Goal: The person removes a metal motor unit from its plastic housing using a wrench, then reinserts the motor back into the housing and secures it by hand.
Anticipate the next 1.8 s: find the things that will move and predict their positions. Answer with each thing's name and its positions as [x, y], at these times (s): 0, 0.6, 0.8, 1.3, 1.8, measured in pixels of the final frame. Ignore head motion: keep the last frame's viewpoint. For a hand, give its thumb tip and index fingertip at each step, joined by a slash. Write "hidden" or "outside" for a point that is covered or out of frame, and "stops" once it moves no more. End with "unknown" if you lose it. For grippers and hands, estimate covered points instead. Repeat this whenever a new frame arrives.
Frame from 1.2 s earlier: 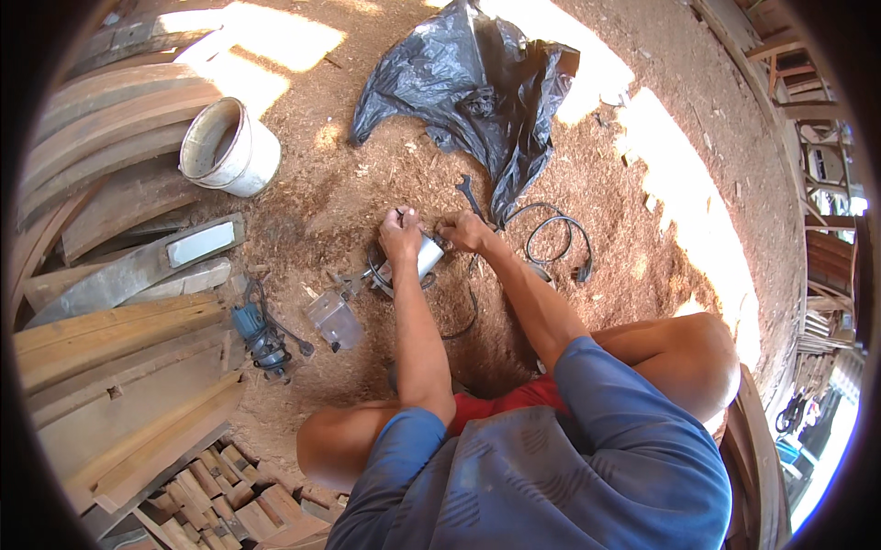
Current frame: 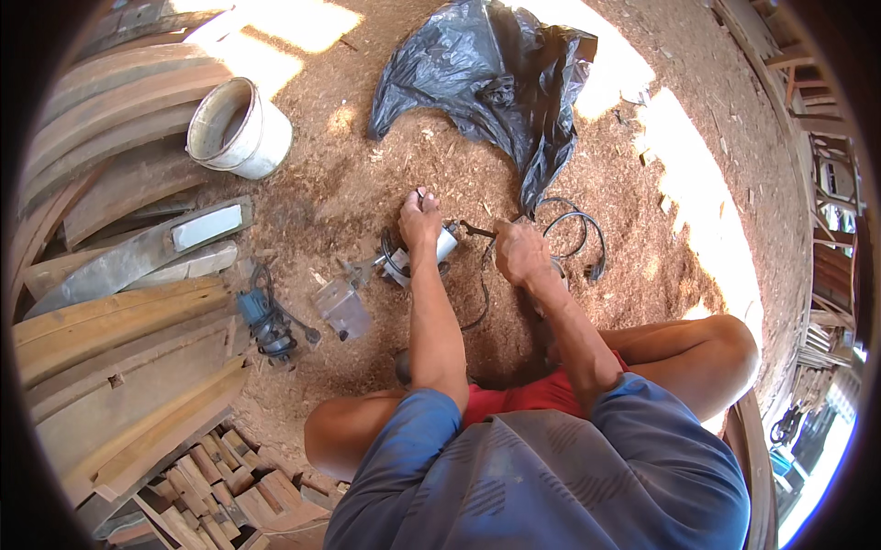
right hand: [507, 240]/[505, 242] [487, 232]/[485, 237] [482, 233]/[481, 238] [478, 239]/[476, 240] [490, 252]/[486, 246]

